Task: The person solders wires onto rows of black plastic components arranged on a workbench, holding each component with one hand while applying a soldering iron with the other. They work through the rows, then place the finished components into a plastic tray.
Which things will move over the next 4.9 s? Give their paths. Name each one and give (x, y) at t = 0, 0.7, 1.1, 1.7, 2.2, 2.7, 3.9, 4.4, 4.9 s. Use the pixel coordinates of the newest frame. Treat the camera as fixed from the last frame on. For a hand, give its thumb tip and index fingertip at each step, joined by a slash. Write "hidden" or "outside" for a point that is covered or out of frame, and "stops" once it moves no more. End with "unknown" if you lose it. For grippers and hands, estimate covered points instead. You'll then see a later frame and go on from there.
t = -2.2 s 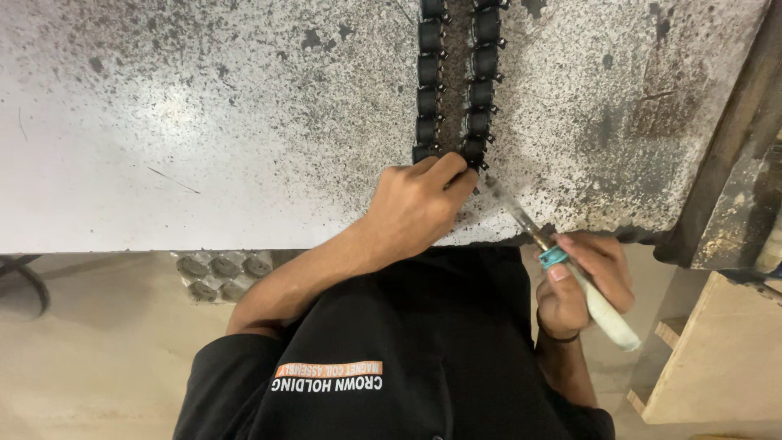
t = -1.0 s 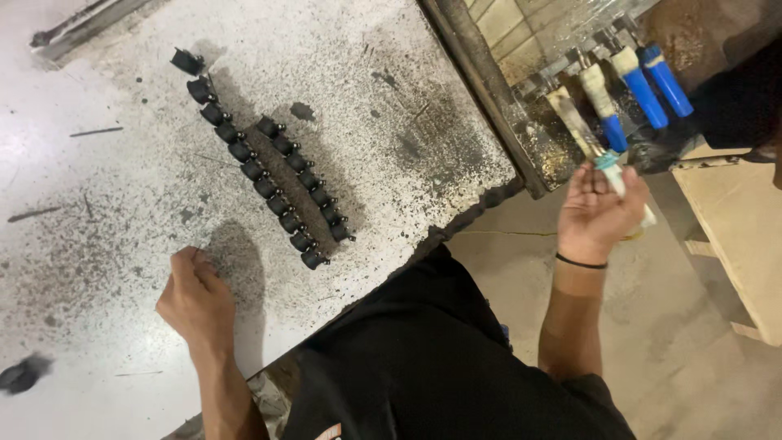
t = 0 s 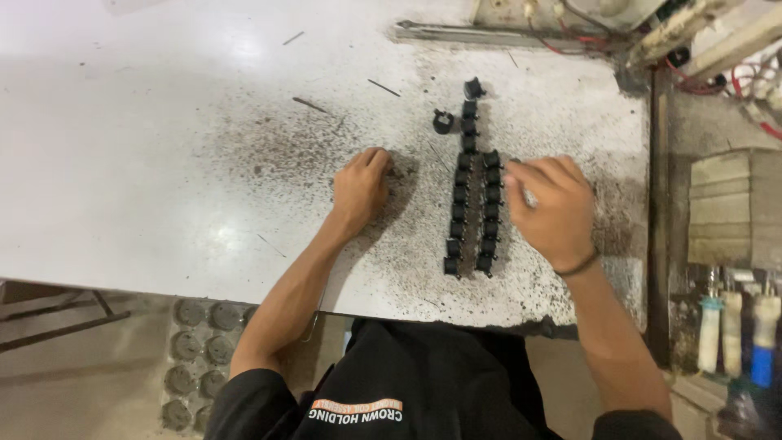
soldering iron with cream taped handle: (732, 320) hidden hidden hidden hidden hidden (599, 230) (595, 239) (605, 205)
black plastic coil: (442, 121) (499, 80) (535, 111) (499, 132) (497, 136) (497, 136) (497, 136) (497, 136) hidden
left hand: (380, 171)/(385, 163) (386, 151)/(387, 140) (392, 144)/(391, 141) (390, 149)/(390, 142) (393, 146)/(393, 142) (388, 149)/(388, 141) (577, 301)/(597, 281) (581, 279)/(590, 275) (498, 118)/(511, 110)
right hand: (514, 181)/(517, 174) (499, 90)/(509, 85) (537, 105)/(549, 97) (513, 134)/(519, 133) (526, 139)/(533, 137) (567, 164)/(577, 159) (591, 233)/(607, 204) (602, 277)/(614, 230) (611, 196)/(607, 182)

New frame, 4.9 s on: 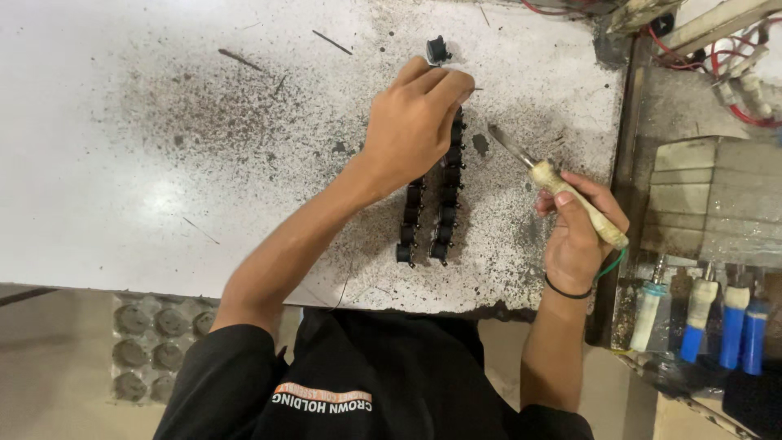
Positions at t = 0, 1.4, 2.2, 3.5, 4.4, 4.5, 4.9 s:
soldering iron with cream taped handle: (562, 191) (557, 163) (542, 155) (540, 167) stops
thin solder wire: (346, 284) (372, 250) (376, 271) (359, 263) (361, 269) (366, 250) (367, 249)
left hand: (451, 97)/(466, 88) (444, 118)/(453, 112) (466, 131)/(464, 126) (454, 111)/(454, 112) (452, 115)/(453, 114) (455, 117)/(453, 117) (449, 115)/(454, 110)
right hand: (568, 192)/(566, 175) (559, 161)/(564, 160) (541, 149)/(545, 156) (555, 169)/(547, 157) stops

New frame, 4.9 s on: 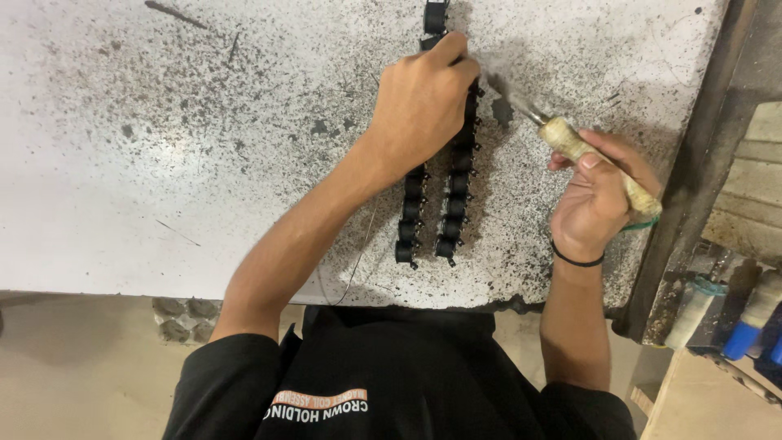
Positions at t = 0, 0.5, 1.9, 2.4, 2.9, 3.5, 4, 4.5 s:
soldering iron with cream taped handle: (579, 150) (603, 151) (720, 298) stops
thin solder wire: (364, 242) (369, 234) (194, 237) (178, 161) (181, 167) stops
black plastic coil: outside outside outside (457, 12) (477, 40) (453, 53) (461, 51) (462, 41)
left hand: (456, 80)/(463, 73) (460, 75)/(470, 68) (178, 289)/(177, 283) (137, 268)/(162, 246) (139, 262)/outside (425, 23)/outside (419, 29)/outside (430, 34)/outside
right hand: (597, 162)/(591, 141) (623, 162)/(616, 143) (220, 203)/(226, 198) outside (470, 24)/(486, 10) (438, 49)/(451, 22) (452, 60)/(463, 24) outside

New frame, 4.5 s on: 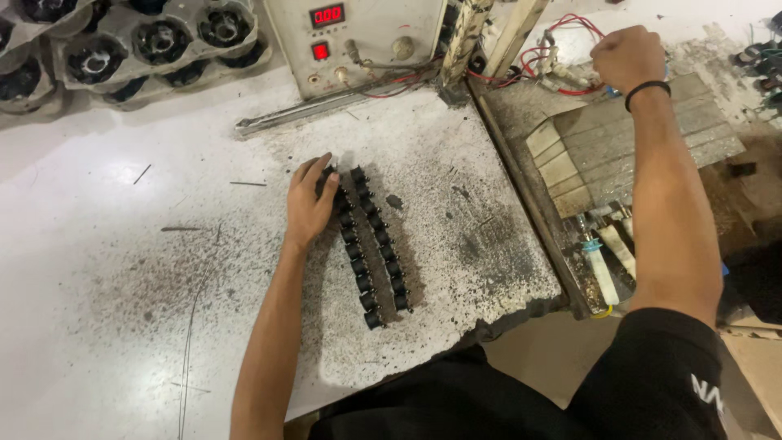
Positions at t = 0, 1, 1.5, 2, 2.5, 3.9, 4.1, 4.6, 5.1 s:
test probes with red leads: (562, 71) (562, 71) (533, 107) (503, 145) (472, 185) (487, 198) (483, 201) (464, 244) (475, 267)
left hand: (336, 174)/(330, 154) (334, 187)/(330, 155) (333, 188)/(329, 155) (330, 181)/(323, 153) (350, 172)/(350, 159) (461, 194)/(478, 179) (478, 212)/(491, 195) (278, 168)/(271, 153) (289, 178)/(281, 164)
right hand: (592, 42)/(589, 49) (553, 73)/(562, 64) (544, 82)/(565, 57) (569, 92)/(572, 65) (484, 180)/(475, 166) (484, 211)/(478, 173) (477, 199)/(465, 182) (464, 243)/(446, 236) (474, 268)/(462, 263)

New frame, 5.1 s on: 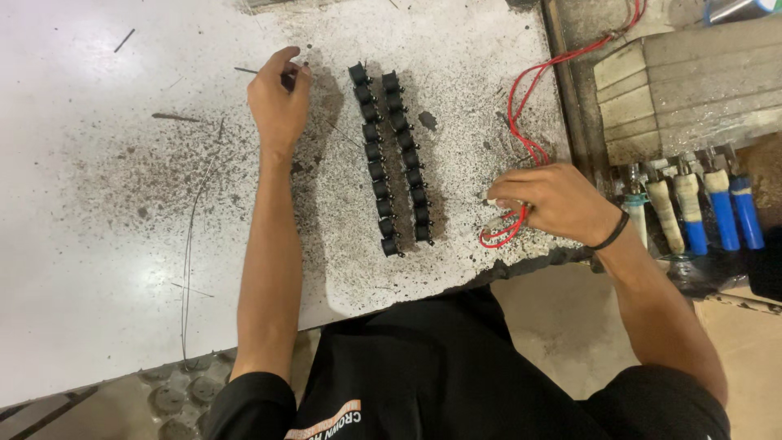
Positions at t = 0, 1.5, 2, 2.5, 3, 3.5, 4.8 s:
test probes with red leads: (508, 203) (479, 233) (482, 232) (472, 232) (471, 234) (469, 233) (553, 244)
left hand: (305, 68)/(296, 48) (280, 56)/(275, 39) (283, 58)/(279, 41) (284, 58)/(279, 42) (286, 57)/(281, 42) (283, 57)/(282, 63) (267, 93)/(261, 71)
right hand: (507, 204)/(496, 197) (462, 239)/(462, 229) (467, 240)/(467, 228) (456, 239)/(457, 227) (456, 241)/(457, 228) (456, 241)/(457, 227) (539, 241)/(551, 233)

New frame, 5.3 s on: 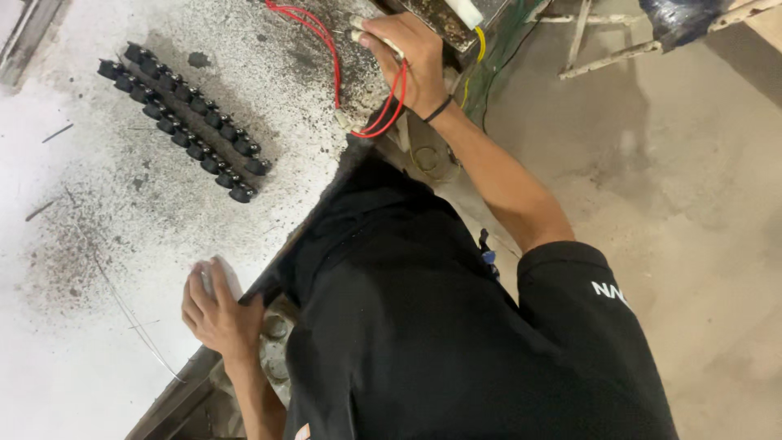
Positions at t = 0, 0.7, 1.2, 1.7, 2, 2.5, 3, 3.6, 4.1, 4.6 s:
test probes with red leads: (379, 38) (384, 36) (384, 32) (379, 37) (379, 35) (372, 30) (270, 104) (264, 108) (263, 90) (259, 92)
left hand: (254, 289)/(214, 259) (244, 280)/(212, 254) (245, 280)/(213, 254) (240, 278)/(211, 256) (240, 280)/(212, 255) (238, 280)/(205, 253) (206, 267)/(203, 252) (205, 268)/(200, 249) (207, 271)/(205, 253) (204, 269)/(200, 249)
right hand: (364, 39)/(369, 24) (370, 33)/(374, 18) (372, 34)/(376, 19) (367, 32)/(371, 21) (368, 33)/(371, 21) (359, 33)/(365, 19) (271, 123)/(261, 113) (264, 130)/(257, 121) (260, 107)/(252, 95) (260, 110)/(248, 96)

